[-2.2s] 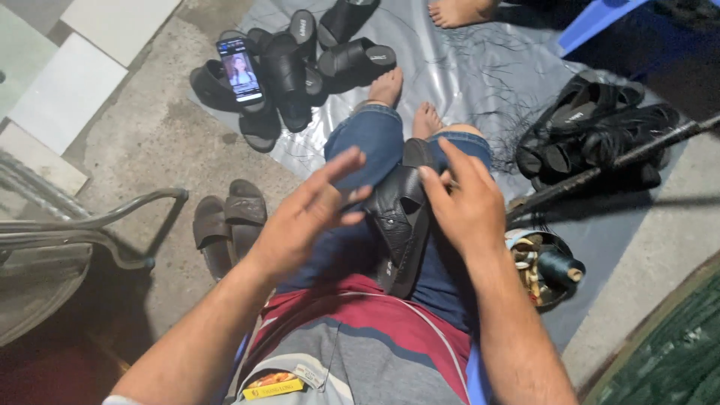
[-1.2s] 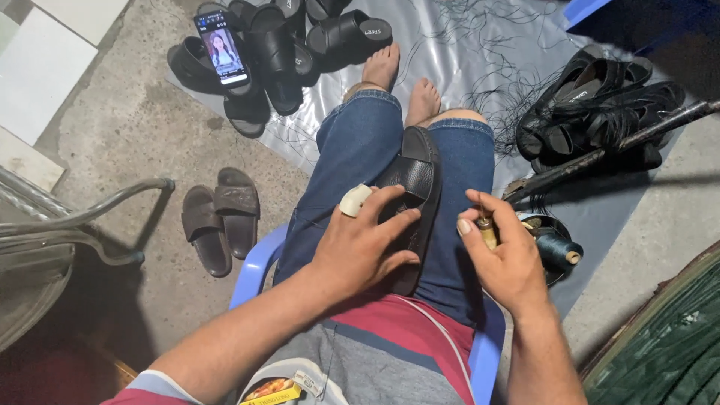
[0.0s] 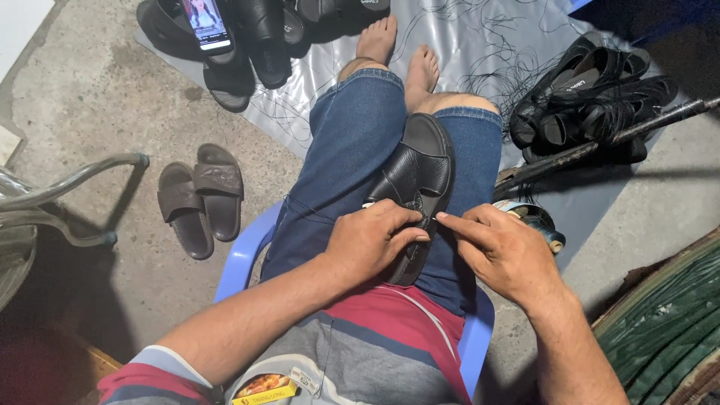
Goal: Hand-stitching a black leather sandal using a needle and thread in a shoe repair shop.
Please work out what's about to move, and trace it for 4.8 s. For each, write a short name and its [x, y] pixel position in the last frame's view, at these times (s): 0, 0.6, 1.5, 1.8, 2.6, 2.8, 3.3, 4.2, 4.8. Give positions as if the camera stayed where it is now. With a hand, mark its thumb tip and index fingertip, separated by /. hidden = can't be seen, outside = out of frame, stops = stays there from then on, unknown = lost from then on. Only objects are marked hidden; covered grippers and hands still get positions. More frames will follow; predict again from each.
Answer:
black stitching thread: hidden hidden hidden hidden hidden hidden [406, 224] [445, 226] [436, 215]
left hand: [423, 235]/[420, 216] [426, 240]/[418, 218] [429, 236]/[419, 223] [426, 232]/[418, 221] [426, 232]/[419, 220] [425, 233]/[420, 218] [396, 236]/[402, 230] [442, 225]/[448, 221] [413, 220]/[420, 201]
right hand: [460, 238]/[443, 222] [461, 239]/[441, 223] [456, 245]/[441, 224] [447, 232]/[439, 217] [442, 224]/[435, 215] [441, 223]/[437, 214] [442, 235]/[438, 221] stops

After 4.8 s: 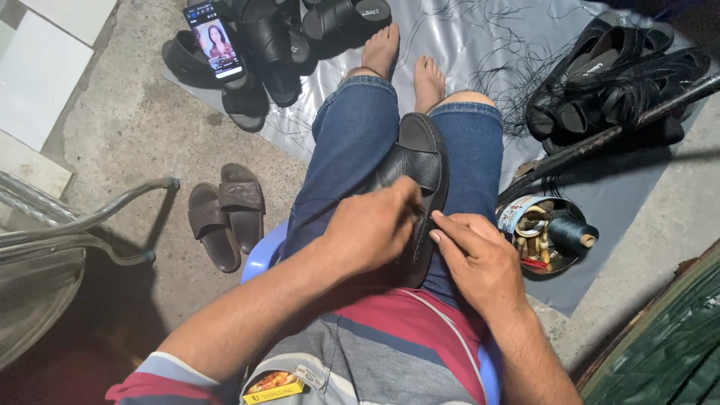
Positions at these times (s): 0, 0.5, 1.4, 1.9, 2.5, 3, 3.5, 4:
black leather sandal: [414, 197] [411, 199] [411, 190] [410, 198] [418, 193] [413, 194] [409, 182] [403, 199]
wooden-handled stitching awl: [431, 216] [498, 257] [441, 234] [461, 234] [486, 234] [478, 230] [478, 240] hidden
black stitching thread: [428, 213] [420, 205] [409, 221] [437, 221] [446, 220] [433, 213] hidden hidden
left hand: [408, 219]/[413, 200] [405, 205]/[419, 200] [414, 244]/[415, 209] [394, 222]/[386, 228] [404, 275]/[413, 288] [415, 219]/[415, 204] [425, 251]/[435, 211] [127, 149]/[95, 126]
right hand: [438, 233]/[435, 215] [469, 254]/[468, 210] [420, 232]/[415, 222] [714, 230]/[704, 203] [454, 225]/[450, 218] [449, 214]/[442, 207] [440, 234]/[436, 232] [478, 239]/[461, 213]

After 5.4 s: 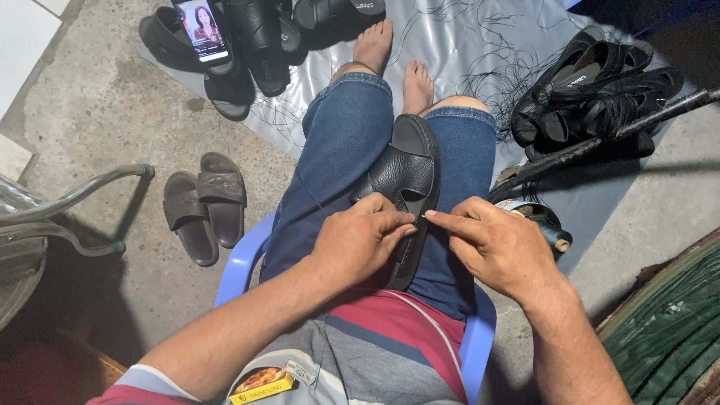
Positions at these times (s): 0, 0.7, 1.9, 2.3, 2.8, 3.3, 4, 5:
wooden-handled stitching awl: [422, 216] [424, 219] [419, 216] [421, 215] [422, 214] [431, 218] [483, 240] hidden
black stitching thread: hidden hidden hidden hidden hidden hidden [432, 221] [456, 214]
left hand: [409, 225]/[409, 218] [410, 230]/[415, 223] [408, 234]/[409, 223] [384, 249]/[390, 249] [394, 220]/[407, 202] [410, 212]/[417, 200] [393, 236]/[413, 203] [355, 212]/[357, 208]
right hand: [455, 236]/[431, 220] [447, 231]/[432, 217] [443, 230]/[429, 217] [443, 233]/[428, 214] [433, 232]/[425, 216] [464, 247]/[444, 224] [454, 237]/[450, 233] unknown

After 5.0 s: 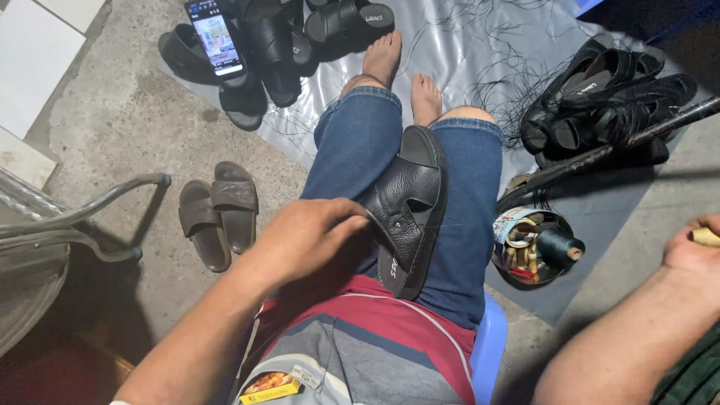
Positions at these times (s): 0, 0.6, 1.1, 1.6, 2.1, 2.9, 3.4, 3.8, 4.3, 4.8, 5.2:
wooden-handled stitching awl: hidden [476, 242] [478, 243] [480, 242] [474, 252] [428, 230] [429, 226] [434, 228] [429, 227] stops
black stitching thread: [461, 228] [440, 230] [437, 226] [431, 230] hidden hidden hidden hidden hidden hidden hidden
left hand: [363, 226]/[365, 222] [356, 277]/[358, 281] [409, 255]/[403, 220] [409, 227]/[420, 214] [358, 214]/[367, 220] [418, 240]/[414, 228] [419, 239]/[416, 233] [425, 241]/[425, 238] [420, 243]/[421, 238] [420, 243]/[421, 236] [414, 242]/[415, 235]

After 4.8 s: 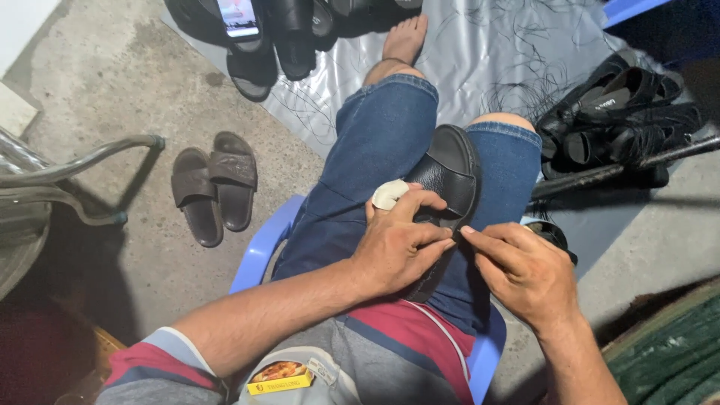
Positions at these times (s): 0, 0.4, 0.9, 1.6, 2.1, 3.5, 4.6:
black leather sandal: [443, 202] [441, 202] [437, 209] [447, 202] [447, 200] [438, 212] [433, 221]
wooden-handled stitching awl: [458, 231] [454, 228] [456, 228] [461, 229] [465, 230] [487, 254] [692, 271]
black stitching thread: hidden hidden hidden hidden hidden [432, 237] [402, 227]
left hand: [446, 245]/[448, 237] [443, 244]/[444, 237] [407, 262]/[404, 259] [445, 239]/[455, 228] [446, 239]/[460, 221] [414, 249]/[416, 215] [383, 243]/[386, 238]
right hand: [479, 245]/[467, 235] [479, 247]/[465, 230] [477, 251]/[463, 231] [477, 246]/[466, 230] [473, 249]/[464, 233] [458, 249]/[448, 240] [677, 247]/[655, 233]

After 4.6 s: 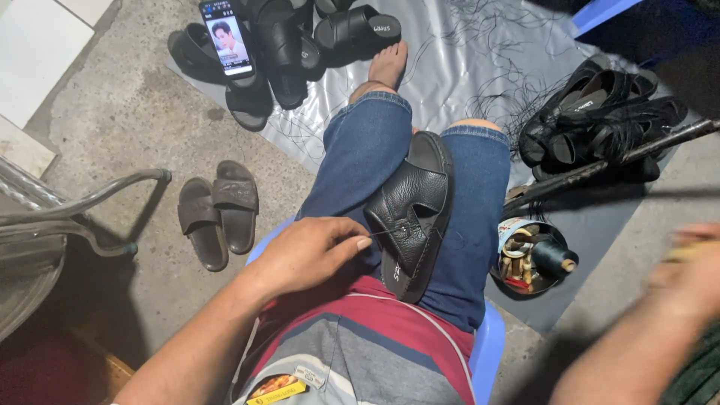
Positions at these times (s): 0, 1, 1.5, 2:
wooden-handled stitching awl: [686, 252] [482, 231] [487, 237] [488, 236]
black stitching thread: [394, 231] [445, 222] stops
left hand: [365, 236]/[370, 234] [412, 247]/[416, 213] [432, 226]/[426, 208] [423, 224]/[429, 211]
right hand: [668, 230]/[645, 219] [456, 227]/[456, 220] stops

